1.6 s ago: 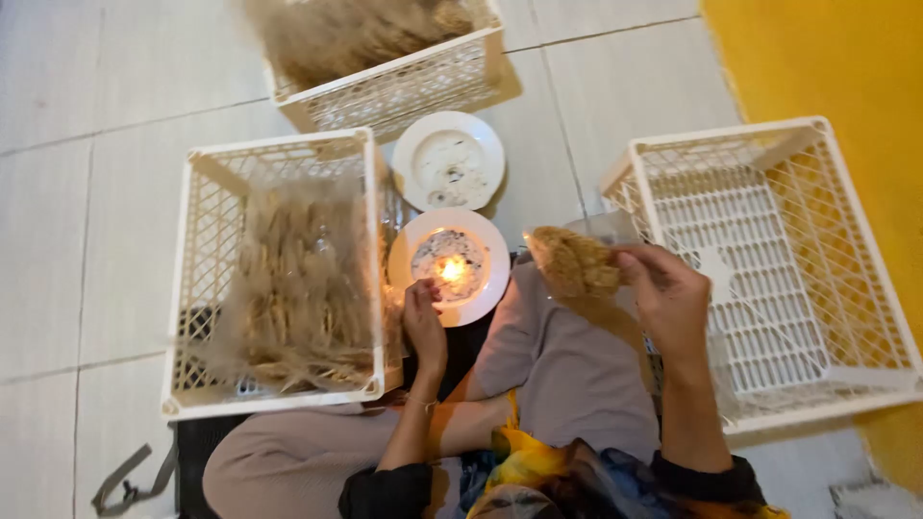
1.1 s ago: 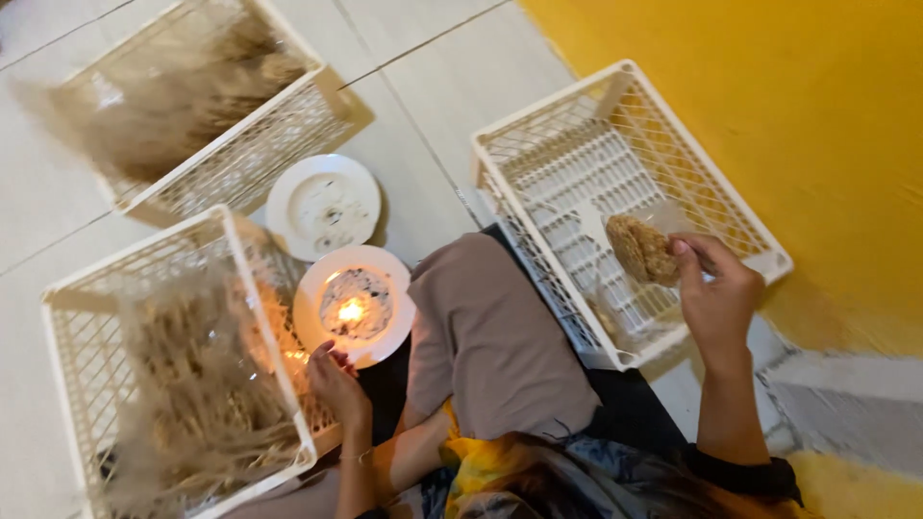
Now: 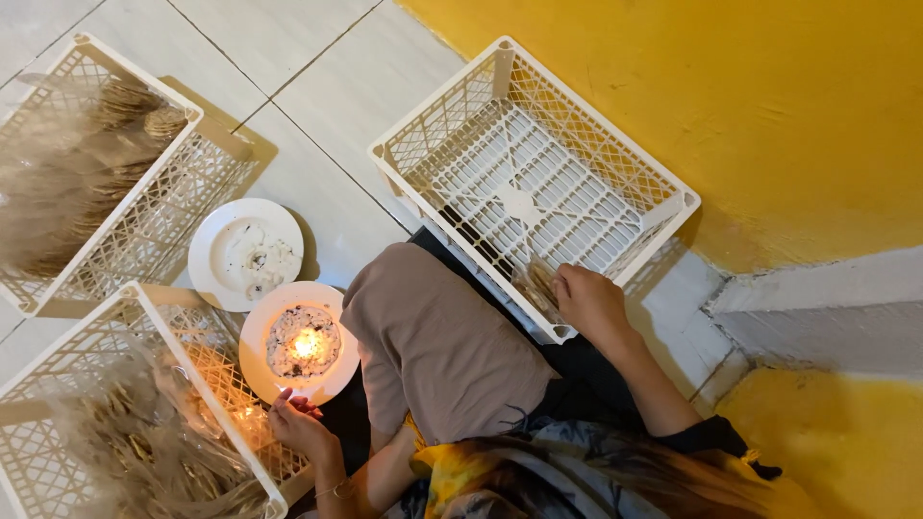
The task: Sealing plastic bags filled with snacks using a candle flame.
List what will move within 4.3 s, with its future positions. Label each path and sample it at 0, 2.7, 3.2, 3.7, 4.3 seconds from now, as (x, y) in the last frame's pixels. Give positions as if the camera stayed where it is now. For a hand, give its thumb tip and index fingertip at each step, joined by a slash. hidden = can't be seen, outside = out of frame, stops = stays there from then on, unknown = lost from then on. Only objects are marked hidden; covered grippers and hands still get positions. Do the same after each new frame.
clear bag of brown crackers: hidden outside outside outside (351, 504)
left hand: (276, 399)/(289, 389) outside outside outside outside

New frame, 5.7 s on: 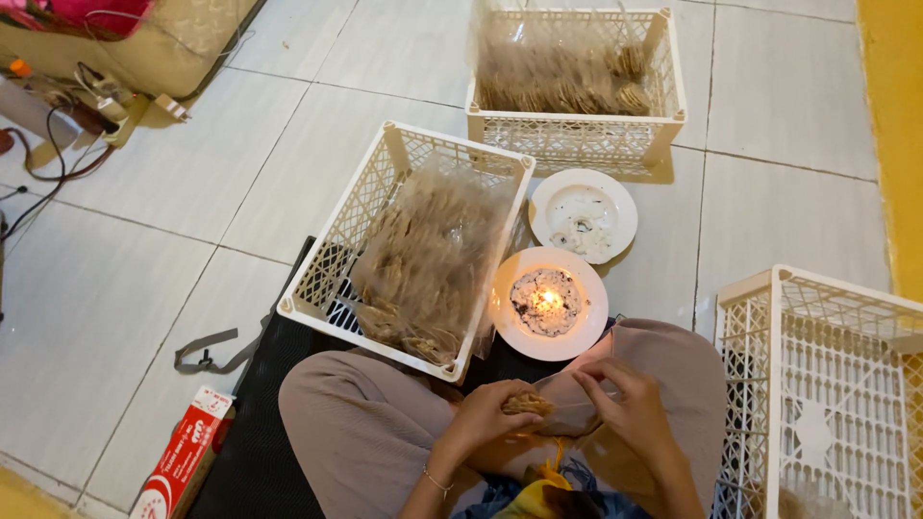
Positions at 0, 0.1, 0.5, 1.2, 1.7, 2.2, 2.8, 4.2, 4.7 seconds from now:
clear bag of brown crackers: (542, 404) (544, 402) (533, 386) (534, 389) (530, 384) (525, 381) (537, 355) (547, 344) (553, 348)
left hand: (538, 420)/(534, 397) (539, 418)/(534, 393) (529, 397)/(529, 377) (514, 375)/(519, 372) (504, 370)/(511, 368) (495, 363)/(492, 338) (507, 331)/(512, 332) (524, 328)/(526, 324) (536, 331)/(539, 317)
right hand: (580, 377)/(582, 367) (584, 375)/(585, 369) (575, 382)/(582, 342) (565, 379)/(561, 370) (563, 373)/(559, 368) (569, 359)/(562, 345) (573, 338)/(561, 329) (572, 337)/(571, 329) (572, 340)/(571, 335)

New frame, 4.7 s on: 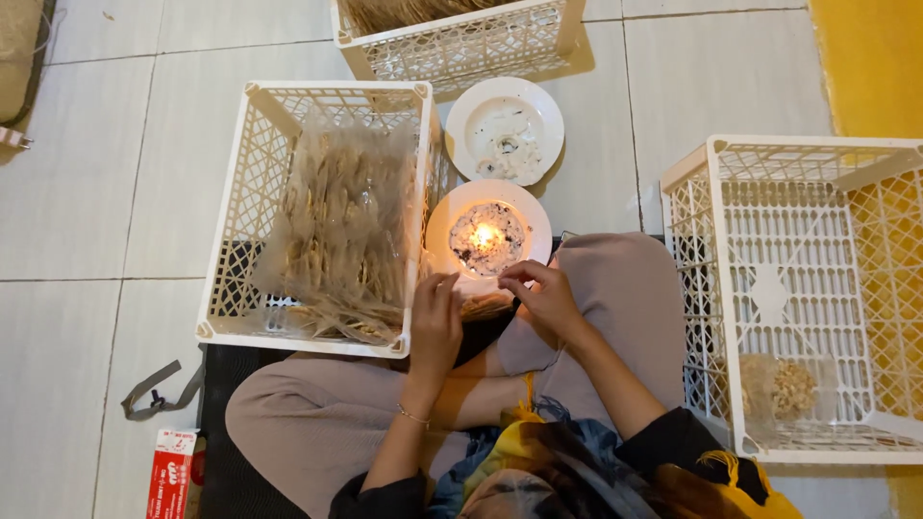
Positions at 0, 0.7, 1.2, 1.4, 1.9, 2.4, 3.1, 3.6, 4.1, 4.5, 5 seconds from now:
clear bag of brown crackers: (785, 389) (785, 389) (740, 355) (739, 356) (736, 359) (752, 368) (746, 393) stops
clear bag of brown crackers: (483, 301) (497, 300) (491, 295) (491, 296) (494, 297) (493, 300) (469, 303) stops
left hand: (458, 293)/(456, 278) (479, 285)/(475, 287) (469, 277)/(466, 281) (466, 276)/(463, 282) (469, 278)/(467, 283) (471, 281)/(469, 286) (451, 296)/(450, 297) (441, 295)/(436, 294) (448, 293)/(444, 289) stops
right hand: (504, 283)/(503, 278) (838, 291)/(842, 276) (758, 351)/(819, 323) (771, 353)/(781, 351) (747, 356)/(751, 360) (753, 349)/(784, 339) (496, 301)/(492, 270) (462, 288)/(460, 284) (468, 291)/(464, 278) (473, 282)/(465, 280) (476, 284)/(469, 277)

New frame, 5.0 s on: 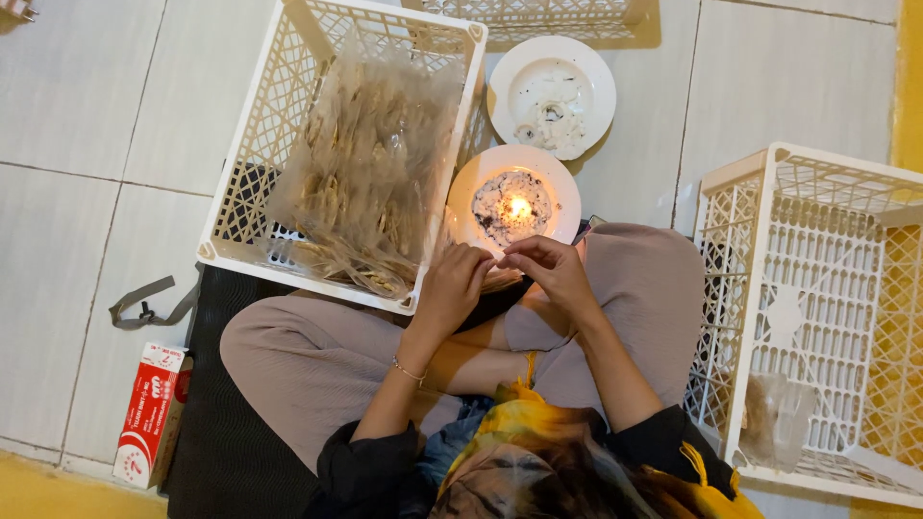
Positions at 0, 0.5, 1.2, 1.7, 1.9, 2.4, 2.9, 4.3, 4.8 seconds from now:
clear bag of brown crackers: (499, 277) (499, 276) (502, 277) (503, 277) (502, 275) (507, 278) (517, 275) (521, 274) (494, 278)
left hand: (490, 263)/(487, 262) (489, 264)/(489, 262) (493, 264)/(491, 260) (492, 260)/(492, 261) (492, 260)/(491, 259) (497, 264)/(494, 264) (499, 263)/(494, 262) (492, 268)/(485, 272) (465, 271)/(461, 272)
right hand: (516, 257)/(509, 249) (513, 259)/(503, 251) (512, 261)/(506, 254) (541, 237)/(516, 242) (521, 253)/(507, 248) (518, 257)/(511, 253) (539, 243)/(533, 242) (551, 239)/(545, 236) (532, 252)/(524, 254)

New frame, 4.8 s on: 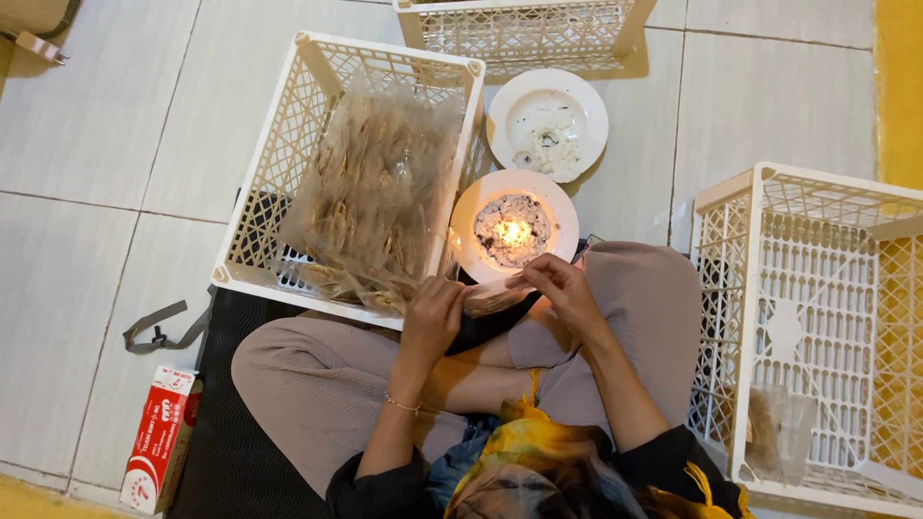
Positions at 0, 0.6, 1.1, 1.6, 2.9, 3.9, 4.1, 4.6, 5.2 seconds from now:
clear bag of brown crackers: (493, 297) (498, 296) (512, 294) (510, 297) (507, 296) (508, 298) (506, 298) (502, 302) (502, 334)
left hand: (466, 290)/(461, 291) (474, 288)/(469, 271) (501, 288)/(497, 285) (497, 288)/(497, 288) (501, 280)/(497, 280) (498, 283)/(495, 289) (496, 283)/(495, 290) (490, 293)/(489, 302) (486, 312)/(482, 327)
right hand: (529, 273)/(522, 274) (525, 272)/(520, 273) (523, 276)/(519, 275) (526, 276)/(517, 276) (518, 280)/(510, 280) (519, 280)/(514, 281) (517, 281)/(510, 274) (514, 283)/(504, 281) (507, 327)/(499, 305)

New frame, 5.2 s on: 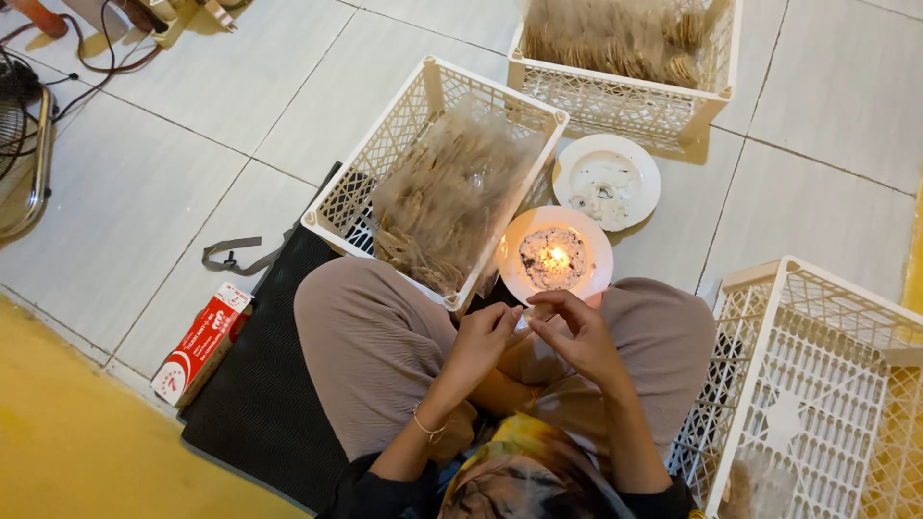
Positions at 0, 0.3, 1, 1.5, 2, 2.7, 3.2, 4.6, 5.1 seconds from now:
clear bag of brown crackers: (528, 332) (539, 344) (535, 335) (528, 316) (523, 304) (511, 310) (513, 314) (511, 308) (528, 304)
left hand: (519, 309)/(510, 325) (528, 315)/(517, 337) (538, 323)/(531, 318) (519, 307)/(517, 300) (505, 292)/(508, 293) (499, 292)/(503, 290) (501, 306)/(501, 299) (487, 293)/(494, 284) (493, 283)/(497, 277)
right hand: (534, 324)/(532, 304) (544, 341)/(543, 322) (547, 324)/(546, 315) (538, 309)/(536, 301) (557, 276)/(537, 277) (523, 302)/(521, 284) (527, 304)/(522, 297) (557, 289)/(550, 291) (566, 285)/(560, 287)

